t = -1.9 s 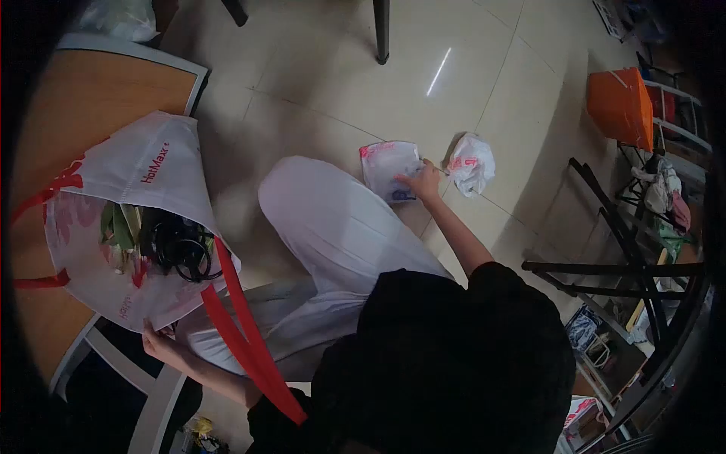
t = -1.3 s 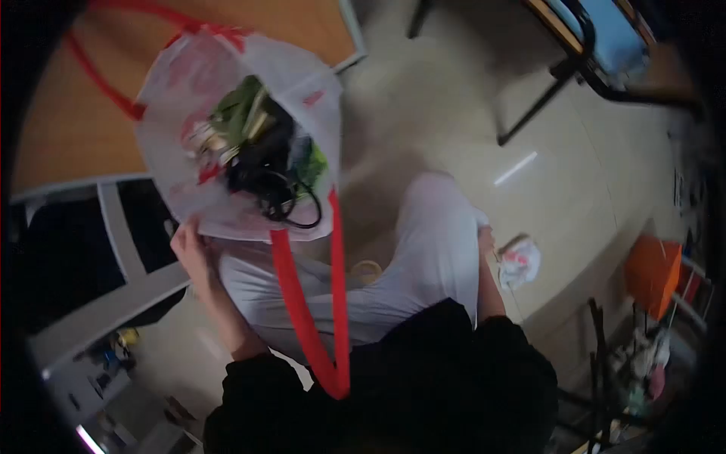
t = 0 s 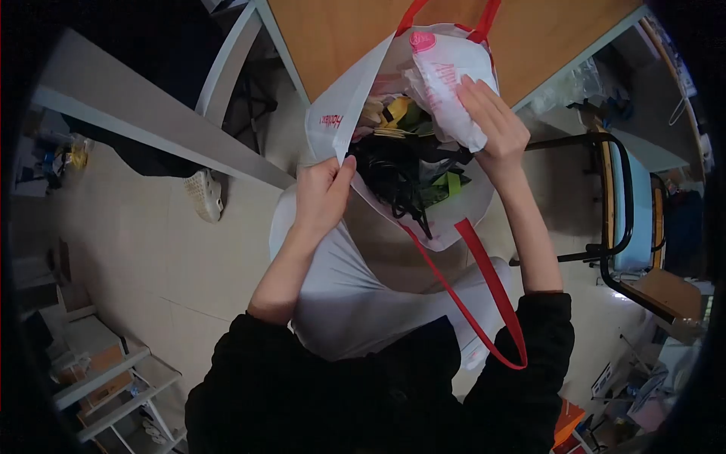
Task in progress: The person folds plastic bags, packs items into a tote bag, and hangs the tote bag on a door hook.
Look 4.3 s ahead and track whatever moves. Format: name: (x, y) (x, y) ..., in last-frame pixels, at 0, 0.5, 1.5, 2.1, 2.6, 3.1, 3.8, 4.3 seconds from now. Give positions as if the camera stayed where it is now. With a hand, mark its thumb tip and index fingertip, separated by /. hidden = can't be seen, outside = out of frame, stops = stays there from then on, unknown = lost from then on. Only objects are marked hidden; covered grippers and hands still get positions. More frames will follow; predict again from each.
white tote bag with red handles: (403, 134) (406, 139) (413, 140) (413, 132) (419, 135) (426, 145) (406, 135) (415, 129)
flat folded plastic bag with pink and blue print: (451, 89) (417, 71) (461, 93) (461, 93) (461, 93) hidden hidden hidden
crumpled white plastic bag: (473, 352) (473, 352) (473, 352) (478, 352) (498, 335) (471, 93) (422, 77) (542, 63)
left hand: (351, 158)/(347, 186) (351, 170)/(346, 197) (327, 151)/(323, 156) (330, 140)/(329, 152) (331, 153)/(332, 160) (348, 156)/(346, 183) (341, 155)/(336, 186) (336, 136)/(339, 155)
right hand: (473, 111)/(462, 90) (442, 66)/(437, 61) (520, 345)/(520, 348) (480, 342)/(492, 362) (496, 332)/(507, 342) (473, 111)/(492, 79) (397, 87)/(394, 78) (478, 329)/(478, 322)

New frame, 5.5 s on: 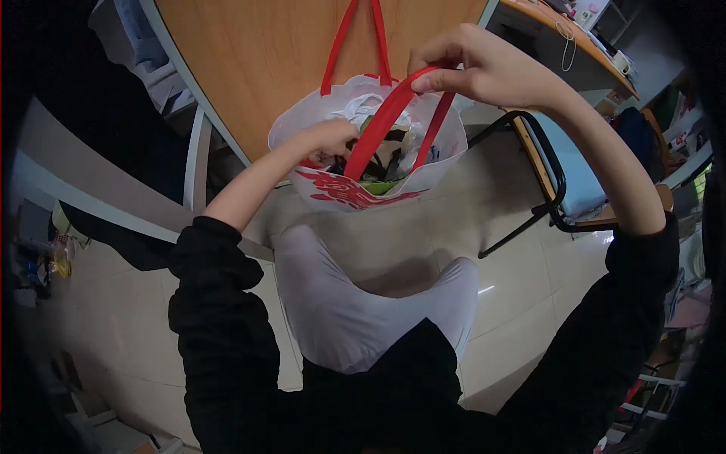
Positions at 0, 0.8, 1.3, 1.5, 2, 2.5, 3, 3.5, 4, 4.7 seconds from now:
white tote bag with red handles: (369, 148) (368, 167) (374, 176) (383, 172) (368, 141) (367, 134) (380, 145) (380, 145) (380, 145) (366, 140)
left hand: (350, 159)/(355, 150) (339, 155)/(327, 151) (334, 156)/(325, 147) (380, 97)/(390, 96) outside outside (512, 151)/(544, 139) (463, 248)/(491, 254) outside (363, 39)/(355, 53)
right hand: (415, 91)/(424, 86) (447, 302)/(458, 295) (471, 250)/(482, 236) (420, 63)/(424, 62) outside outside (440, 46)/(444, 45) (447, 48)/(438, 45) (345, 331)/(326, 312) (391, 19)/(399, 26)

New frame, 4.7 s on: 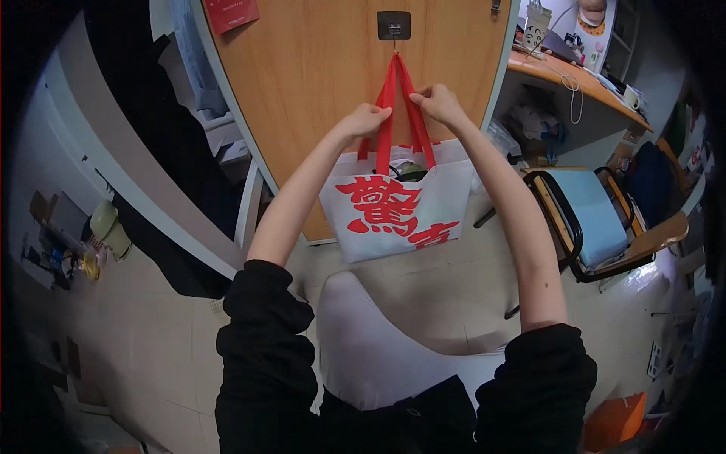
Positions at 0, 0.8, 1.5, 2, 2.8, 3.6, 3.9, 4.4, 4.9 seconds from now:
white tote bag with red handles: (395, 202) (393, 198) (397, 210) (398, 206) (395, 200) (420, 163) (430, 158) (417, 156) (417, 156)
left hand: (390, 112)/(385, 125) (382, 64)/(390, 69) (387, 42)/(384, 49) (387, 52)/(386, 53) (398, 59)/(393, 53) (408, 53)/(396, 50) (398, 57)/(390, 53) unknown
right hand: (412, 94)/(419, 100) (415, 75)/(410, 77) (423, 51)/(428, 59) (412, 46)/(423, 57) (401, 66)/(404, 64) (442, 125)/(453, 145) (466, 145)/(473, 193) (643, 100)/(626, 89) unknown

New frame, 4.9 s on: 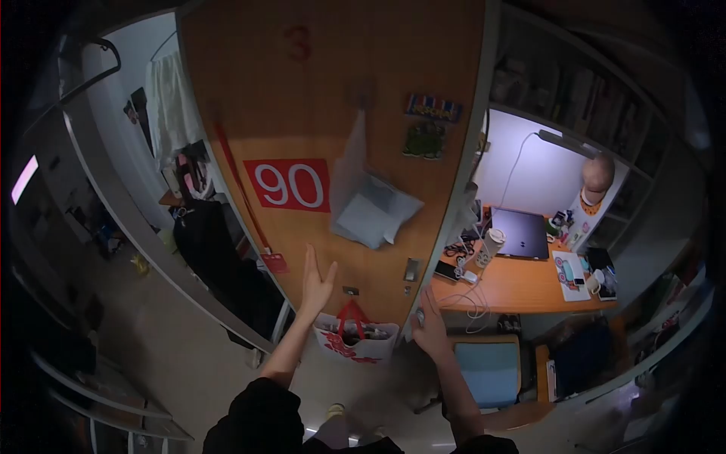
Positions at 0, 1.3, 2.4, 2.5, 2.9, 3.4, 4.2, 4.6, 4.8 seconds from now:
left hand: (336, 267)/(311, 244) (323, 250)/(316, 248) (353, 299)/(351, 300) (353, 298)/(350, 300) (354, 351)/(351, 344) (358, 350)/(357, 344) (358, 385)/(355, 386) outside outside
right hand: (415, 317)/(425, 289) (424, 171)/(434, 148) (392, 370)/(391, 364) (389, 370)/(388, 365) (380, 375)/(378, 371) (380, 382)/(379, 380) (386, 403)/(390, 394) (397, 452)/(387, 441) outside

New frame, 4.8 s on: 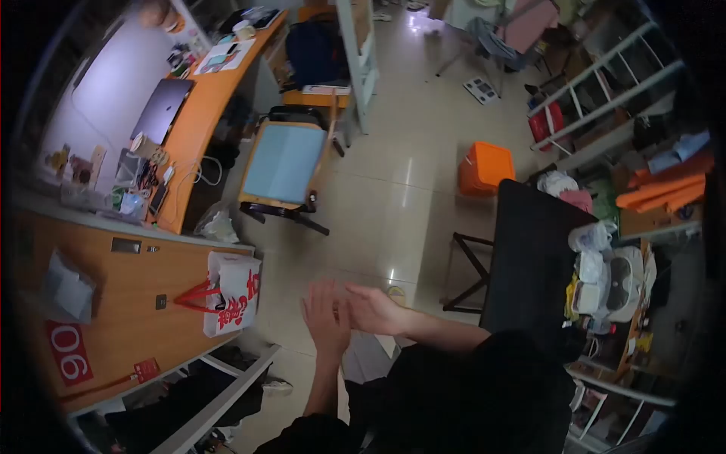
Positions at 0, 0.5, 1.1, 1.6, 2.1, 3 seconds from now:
left hand: (343, 303)/(337, 284) (402, 284)/(391, 281) (377, 230)/(378, 212) (315, 169)/(301, 153) (247, 266)/(245, 264) (209, 232)/(204, 230)
right hand: (345, 286)/(320, 303) (489, 261)/(489, 238) (445, 245)/(446, 219) (368, 145)/(363, 151) (253, 220)/(257, 219) (225, 179)/(223, 181)

